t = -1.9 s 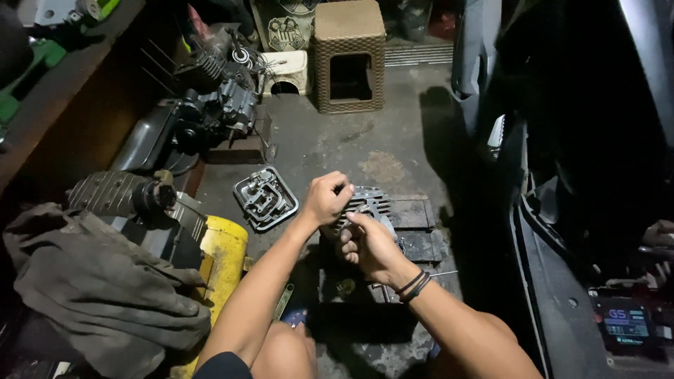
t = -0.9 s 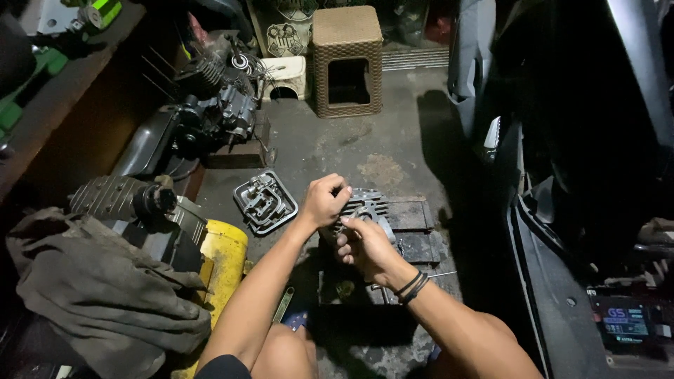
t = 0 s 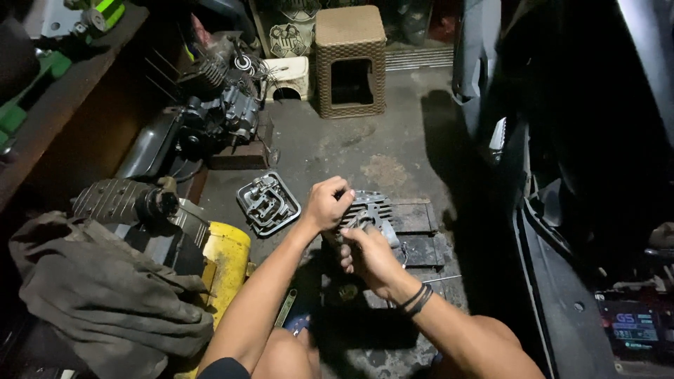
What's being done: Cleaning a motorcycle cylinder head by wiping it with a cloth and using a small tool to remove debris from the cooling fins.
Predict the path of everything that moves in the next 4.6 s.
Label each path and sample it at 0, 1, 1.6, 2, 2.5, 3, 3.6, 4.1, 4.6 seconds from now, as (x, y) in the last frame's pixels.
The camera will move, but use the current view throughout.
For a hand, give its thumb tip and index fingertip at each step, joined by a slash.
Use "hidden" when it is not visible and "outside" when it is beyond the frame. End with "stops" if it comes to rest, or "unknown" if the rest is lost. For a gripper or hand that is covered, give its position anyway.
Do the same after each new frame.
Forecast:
small grey cloth: (344, 240) (344, 237) (341, 240) (345, 245) (376, 235) (382, 233) (359, 222) stops
right hand: (344, 230)/(352, 237) (358, 204)/(354, 226) (352, 215)/(352, 228) (348, 225)/(358, 231) (379, 225)/(386, 244) (363, 257)/(378, 225) (344, 248)/(374, 235) (369, 229)/(378, 238) (352, 247)/(378, 238)

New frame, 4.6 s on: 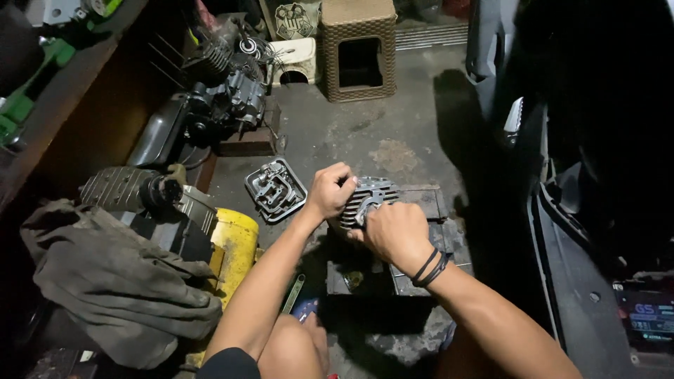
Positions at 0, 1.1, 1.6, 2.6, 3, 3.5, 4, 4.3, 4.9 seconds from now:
right hand: (358, 236)/(385, 227) (354, 235)/(383, 221) (358, 232)/(381, 220) (357, 234)/(382, 218) (367, 227)/(386, 234) (365, 232)/(386, 236) (359, 239)/(389, 233) (355, 234)/(389, 227) (360, 239)/(385, 226)

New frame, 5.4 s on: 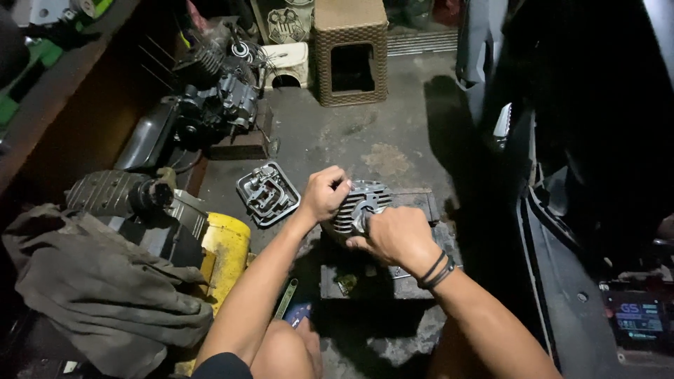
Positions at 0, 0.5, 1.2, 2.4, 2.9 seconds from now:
small grey cloth: (363, 221) (361, 219) (362, 222) (369, 231) (373, 239)
right hand: (352, 241)/(386, 236) (353, 241)/(383, 228) (362, 245)/(389, 237) (370, 245)/(383, 213) (381, 225)/(393, 226)

